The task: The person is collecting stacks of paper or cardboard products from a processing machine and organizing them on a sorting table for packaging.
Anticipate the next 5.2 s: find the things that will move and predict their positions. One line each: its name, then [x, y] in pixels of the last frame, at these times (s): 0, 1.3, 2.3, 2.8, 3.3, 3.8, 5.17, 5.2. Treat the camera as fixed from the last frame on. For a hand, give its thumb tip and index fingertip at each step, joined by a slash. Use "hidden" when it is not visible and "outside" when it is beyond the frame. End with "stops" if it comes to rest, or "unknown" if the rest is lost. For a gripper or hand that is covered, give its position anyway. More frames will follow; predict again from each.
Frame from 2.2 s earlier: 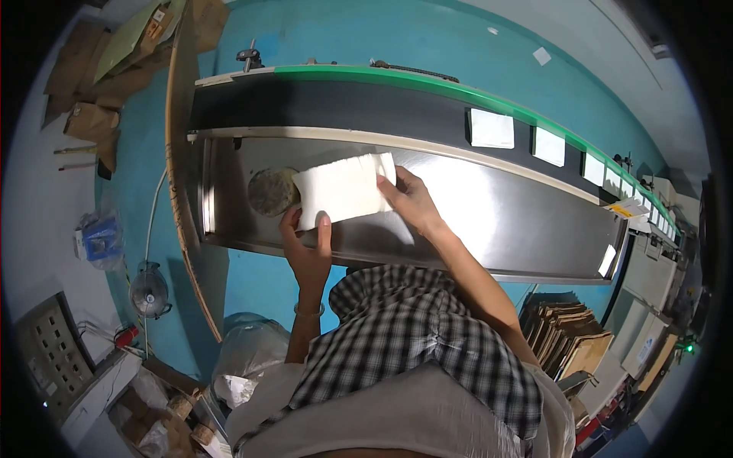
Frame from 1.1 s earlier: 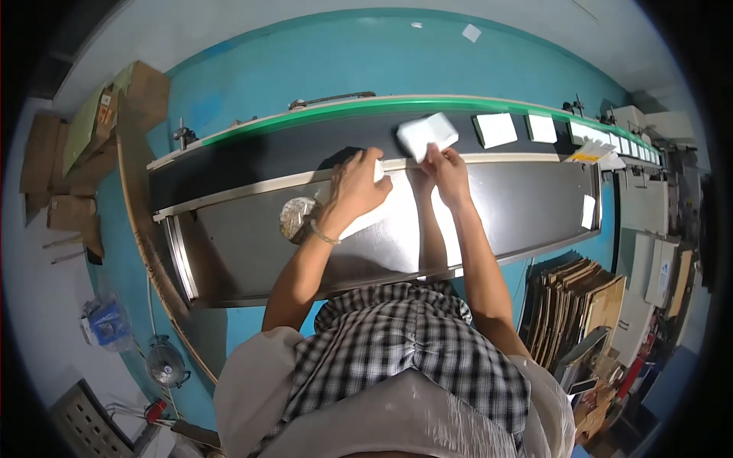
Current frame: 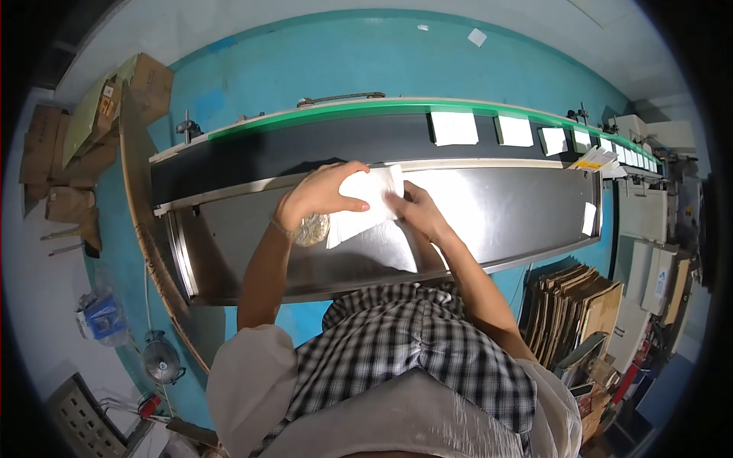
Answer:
short stack of white folded paper: [361, 206] [336, 204] [317, 210] [314, 214] [323, 215] [323, 214] [348, 178] [347, 167]
small white paper bundle: hidden hidden hidden [353, 140] [397, 136] [536, 136] stops
left hand: [367, 209]/[366, 171] [340, 204]/[338, 175] [326, 215]/[319, 177] [324, 215]/[318, 189] [328, 217]/[320, 189] [325, 232]/[321, 185] [300, 197]/[290, 180] [289, 195]/[279, 181]
right hand: [387, 192]/[387, 192] [364, 188]/[363, 187] [328, 199]/[334, 201] [363, 171]/[367, 166] [385, 168]/[405, 156] [331, 203]/[334, 206] [348, 189]/[353, 188] [348, 179]/[351, 182]

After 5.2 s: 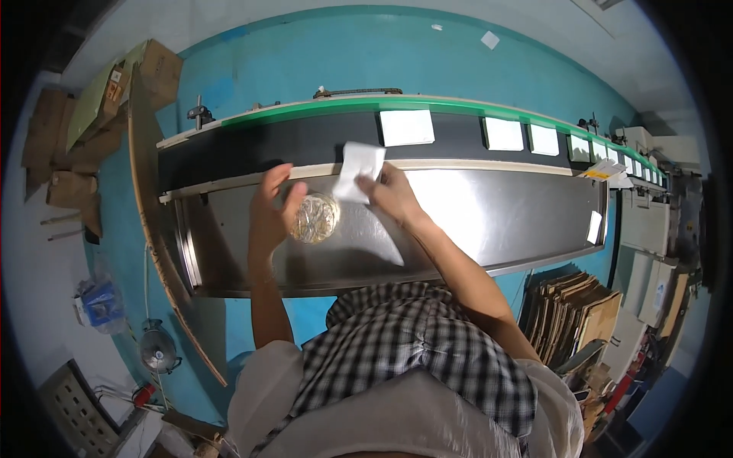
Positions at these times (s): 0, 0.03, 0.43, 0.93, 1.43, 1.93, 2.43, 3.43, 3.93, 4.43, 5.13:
short stack of white folded paper: [359, 172] [358, 161] [380, 124] [410, 142] [410, 142] hidden hidden hidden hidden hidden hidden
silvery tape-wrapped cylinder weight: hidden hidden hidden hidden hidden [197, 452] [197, 452] outside outside stops
brown tape-wrapped cylinder weight: hidden hidden hidden hidden hidden outside outside outside outside [176, 418] [176, 418]
left hand: [309, 190]/[299, 172] [298, 187]/[288, 173] [291, 246]/[279, 238] [295, 243]/[285, 235] [348, 335]/[344, 327] [263, 407]/[255, 407] outside outside outside outside outside
right hand: [356, 184]/[361, 183] [357, 173]/[359, 177] [382, 134]/[374, 144] [352, 245]/[352, 245] [362, 253]/[360, 246] [341, 213]/[349, 204] [220, 439]/[215, 439] outside outside outside/[209, 453] outside/[217, 452]

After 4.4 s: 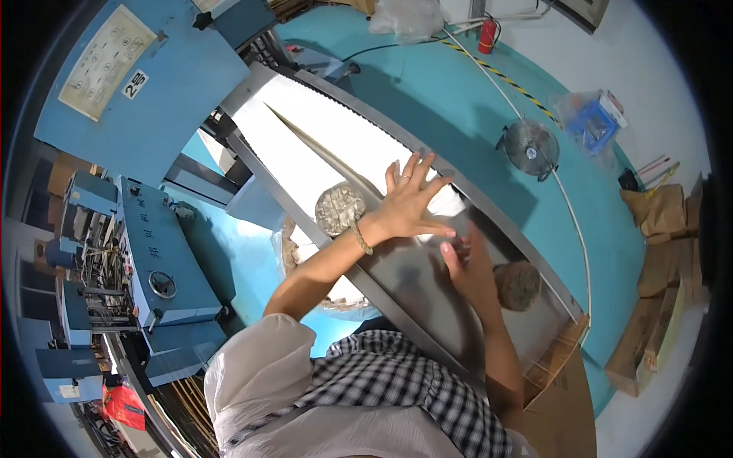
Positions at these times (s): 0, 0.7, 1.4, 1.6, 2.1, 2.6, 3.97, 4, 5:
long row of white folded paper: [361, 143] [380, 166] [444, 215] [445, 219] [458, 241] [460, 243] outside outside outside
left hand: [449, 228]/[450, 179] [321, 96]/[300, 92] [392, 137]/[359, 113] [403, 163]/[373, 125] [393, 182]/[388, 146] [406, 216]/[428, 168] outside outside outside
right hand: [455, 245]/[473, 227] [441, 218]/[449, 209] [508, 269]/[504, 264] [485, 273]/[505, 275] [489, 312]/[531, 312] [472, 300]/[520, 287] outside outside outside

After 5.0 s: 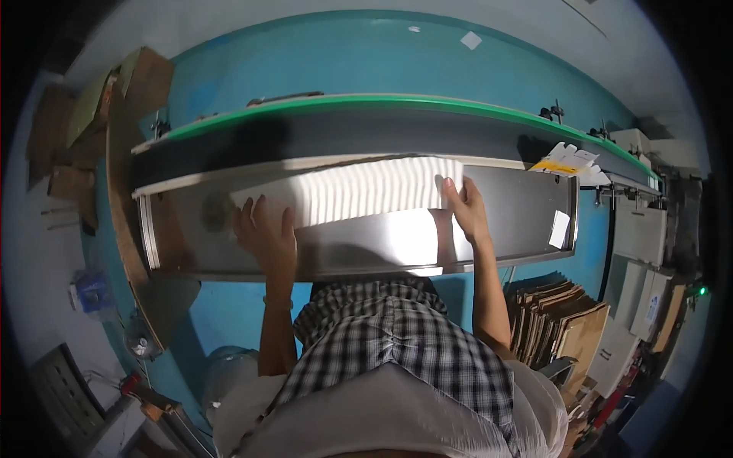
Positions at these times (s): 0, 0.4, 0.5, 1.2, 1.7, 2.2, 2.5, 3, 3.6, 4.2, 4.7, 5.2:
long row of white folded paper: [355, 191] [354, 199] [354, 198] [339, 196] [335, 196] [336, 198] [330, 199] [327, 199] [323, 199] [320, 201] [318, 202] [313, 203]
small white paper bundle: hidden hidden [506, 156] [583, 134] [583, 134] [583, 134] hidden hidden hidden hidden hidden hidden
small white paper bundle: hidden hidden hidden [471, 164] [535, 129] [535, 129] [535, 129] [535, 129] hidden hidden hidden hidden
left hand: [296, 210]/[267, 197] [447, 191]/[447, 154] [446, 188]/[440, 160] [433, 195]/[436, 150] [430, 193]/[427, 155] [429, 194]/[428, 151] [420, 196]/[424, 151] [419, 196]/[421, 151] [413, 197]/[418, 154] [407, 195]/[409, 153] [400, 198]/[402, 153] [393, 195]/[395, 152]
right hand: [446, 183]/[453, 181] [448, 185]/[443, 186] [455, 180]/[452, 180] [442, 176]/[437, 185] [461, 155]/[454, 159] [457, 156]/[461, 154] [433, 174]/[432, 174] [429, 165]/[424, 167] [427, 166]/[419, 169] [420, 168]/[415, 169] [404, 168]/[405, 168] [398, 165]/[403, 164]

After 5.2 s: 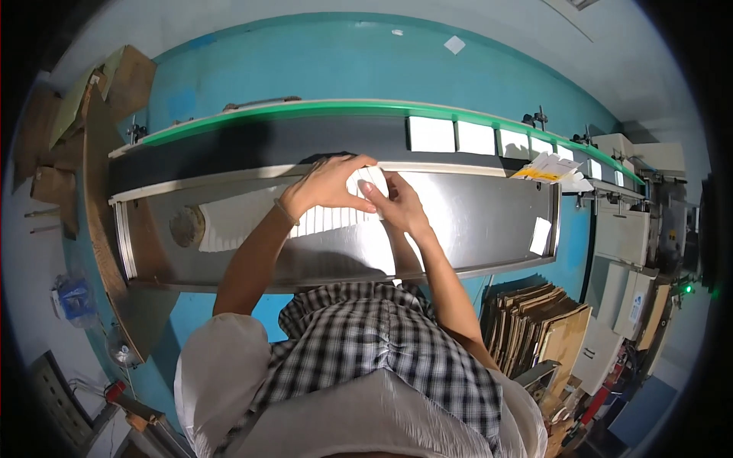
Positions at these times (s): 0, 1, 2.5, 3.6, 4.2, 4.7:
long row of white folded paper: [289, 215] [285, 213] [274, 215] [274, 213] [270, 215] [266, 216]
small white paper bundle: hidden [387, 175] [500, 141] hidden hidden hidden
left hand: [371, 208]/[375, 164] [363, 213]/[361, 170] [346, 212]/[342, 167] [334, 213]/[334, 168] [324, 218]/[326, 173] [318, 222]/[320, 168]
right hand: [377, 177]/[382, 175] [391, 178]/[392, 183] [366, 170]/[372, 170] [346, 203]/[347, 197] [337, 192]/[338, 196] [319, 192]/[330, 191]

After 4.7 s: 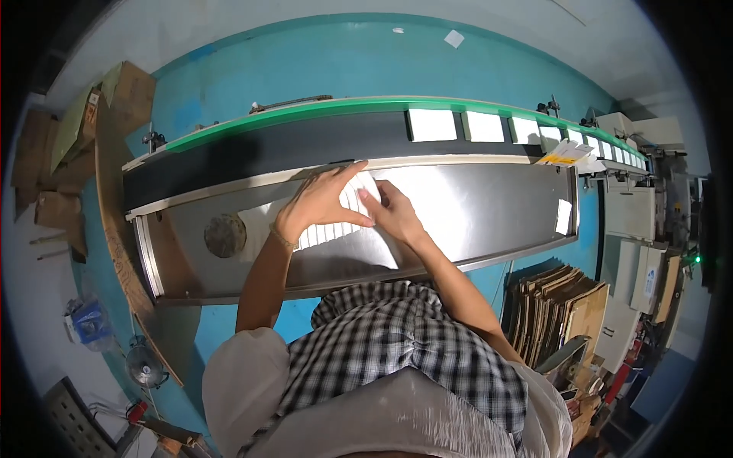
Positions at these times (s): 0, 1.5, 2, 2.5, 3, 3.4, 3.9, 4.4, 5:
long row of white folded paper: [312, 220] [302, 222] [301, 224] [298, 222] [293, 226] [288, 226] [286, 228] [280, 230] [272, 231]
small white paper bundle: hidden hidden hidden [381, 130] [421, 128] [421, 128] [421, 128] hidden hidden
small white paper bundle: hidden hidden hidden hidden [331, 199] [398, 128] [398, 128] [398, 128] hidden
small white paper bundle: hidden hidden hidden hidden hidden hidden hidden [328, 184] [414, 124]
left hand: [369, 222]/[365, 168] [352, 215]/[342, 176] [344, 219]/[336, 175] [339, 218]/[329, 179] [332, 224]/[323, 183] [326, 231]/[323, 178] [322, 225]/[314, 183] [314, 229]/[306, 189] [302, 232]/[297, 192]
right hand: [365, 192]/[372, 191] [350, 186]/[353, 187] [343, 187]/[352, 185] [383, 150]/[375, 161] [355, 193]/[357, 191] [320, 199]/[332, 203] [357, 160]/[356, 170] [343, 187]/[346, 192] [323, 205]/[328, 205]

